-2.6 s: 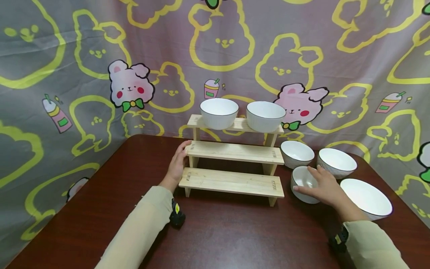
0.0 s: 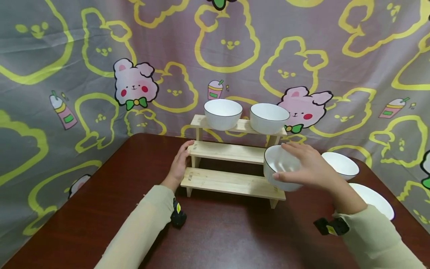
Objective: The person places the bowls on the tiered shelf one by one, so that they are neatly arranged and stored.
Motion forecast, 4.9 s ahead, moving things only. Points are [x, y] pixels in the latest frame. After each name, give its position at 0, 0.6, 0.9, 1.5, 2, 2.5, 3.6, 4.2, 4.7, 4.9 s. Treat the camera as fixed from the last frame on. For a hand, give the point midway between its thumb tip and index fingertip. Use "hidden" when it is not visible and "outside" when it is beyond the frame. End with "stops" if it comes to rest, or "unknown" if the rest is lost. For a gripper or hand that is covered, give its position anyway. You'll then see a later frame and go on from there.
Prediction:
white bowl with dark rim: [284, 168] [258, 161] [250, 159] [238, 154] [235, 151] stops
right hand: [278, 160] [252, 153] [244, 150] [232, 146] [229, 143] [224, 141] [237, 136] [263, 133] [300, 131] [320, 132]

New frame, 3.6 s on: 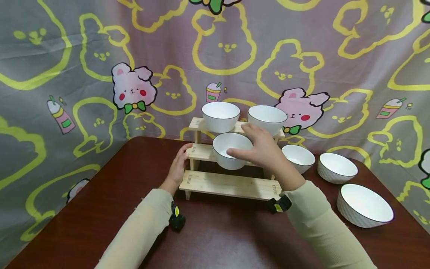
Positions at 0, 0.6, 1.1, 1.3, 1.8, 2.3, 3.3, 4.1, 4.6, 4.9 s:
white bowl with dark rim: [364, 205] [364, 205] [364, 205] [364, 205] [364, 205] [364, 205] [361, 205] [362, 204] [357, 193] [348, 184]
right hand: [234, 138] [260, 134] [297, 132] [316, 133] [363, 148] [377, 172] [359, 190] [358, 191] [354, 179] [342, 169]

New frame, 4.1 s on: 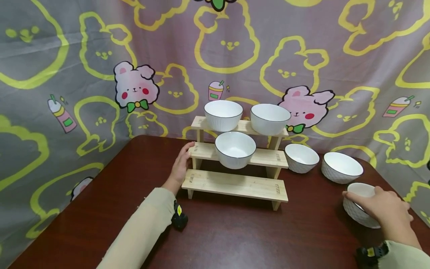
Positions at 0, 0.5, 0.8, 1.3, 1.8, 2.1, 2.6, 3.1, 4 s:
white bowl with dark rim: [368, 205] [363, 194] [354, 185] [333, 173] [307, 163] [294, 160] [281, 158] [278, 155] [277, 155]
right hand: [363, 192] [359, 179] [347, 169] [324, 159] [298, 151] [284, 149] [271, 148] [269, 143] [268, 142]

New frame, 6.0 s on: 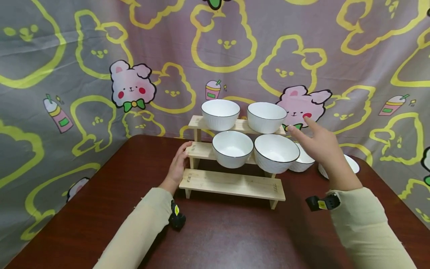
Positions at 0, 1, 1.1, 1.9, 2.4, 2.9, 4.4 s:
white bowl with dark rim: [302, 158] [302, 158] [302, 158] [299, 153] [300, 153] [302, 150] [303, 123]
right hand: [298, 122] [306, 145] [305, 147] [302, 152] [304, 153] [307, 150] [312, 112]

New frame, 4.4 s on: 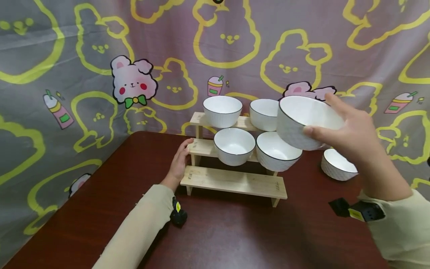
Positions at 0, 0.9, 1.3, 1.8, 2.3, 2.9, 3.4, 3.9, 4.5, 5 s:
white bowl with dark rim: [309, 123] [219, 180] [208, 189] [204, 185] [204, 178] stops
right hand: [316, 110] [222, 175] [210, 185] [205, 184] [203, 178] [203, 181] [211, 191] [247, 169] [317, 144] [351, 148]

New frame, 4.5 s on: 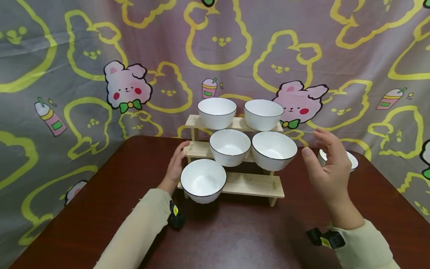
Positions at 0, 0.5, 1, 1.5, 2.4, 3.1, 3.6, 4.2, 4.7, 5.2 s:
white bowl with dark rim: [338, 162] [338, 162] [338, 162] [336, 161] [335, 161] [337, 160] [331, 152] [337, 136] [319, 151] [287, 183]
right hand: [309, 142] [344, 144] [347, 148] [341, 155] [337, 158] [337, 159] [335, 151] [343, 135] [322, 149] [290, 186]

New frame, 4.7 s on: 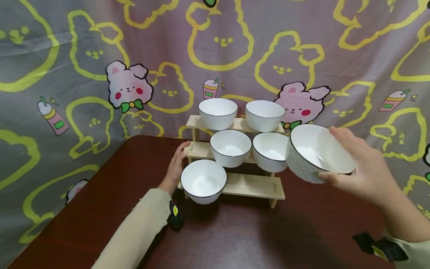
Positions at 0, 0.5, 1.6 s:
white bowl with dark rim: [320, 154] [287, 186] [255, 195]
right hand: [323, 151] [290, 188] [257, 197]

